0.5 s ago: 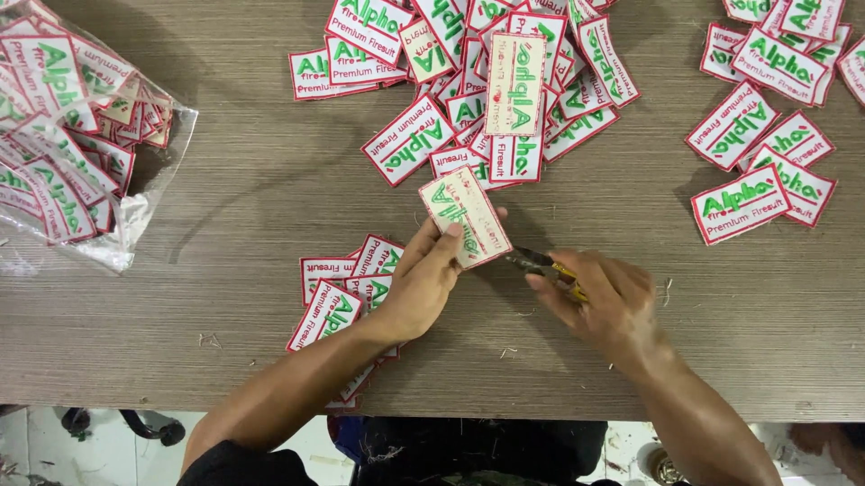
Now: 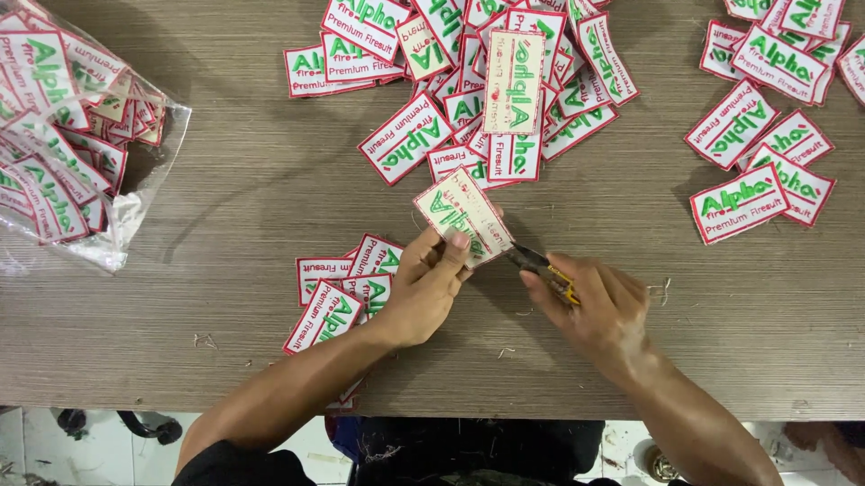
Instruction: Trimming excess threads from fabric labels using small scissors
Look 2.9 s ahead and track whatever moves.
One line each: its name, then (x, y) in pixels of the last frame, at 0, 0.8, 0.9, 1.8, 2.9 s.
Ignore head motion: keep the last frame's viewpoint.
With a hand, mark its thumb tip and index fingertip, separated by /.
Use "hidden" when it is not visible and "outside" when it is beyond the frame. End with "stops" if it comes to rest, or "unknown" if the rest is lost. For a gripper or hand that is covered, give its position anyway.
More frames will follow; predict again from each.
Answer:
red-bordered embroidered Alpha label: (464, 219) (467, 228) (467, 226) (476, 229) (488, 251)
small yellow-handled thread snips: (543, 270) (560, 264) (558, 270) (527, 274) (563, 281)
left hand: (458, 241)/(471, 237) (490, 251)/(493, 244) (479, 253)/(479, 253) (484, 249)/(482, 251) (511, 305)/(506, 284)
right hand: (530, 270)/(552, 255) (555, 269)/(571, 256) (542, 274)/(563, 253) (526, 275)/(537, 261) (526, 272)/(533, 275)

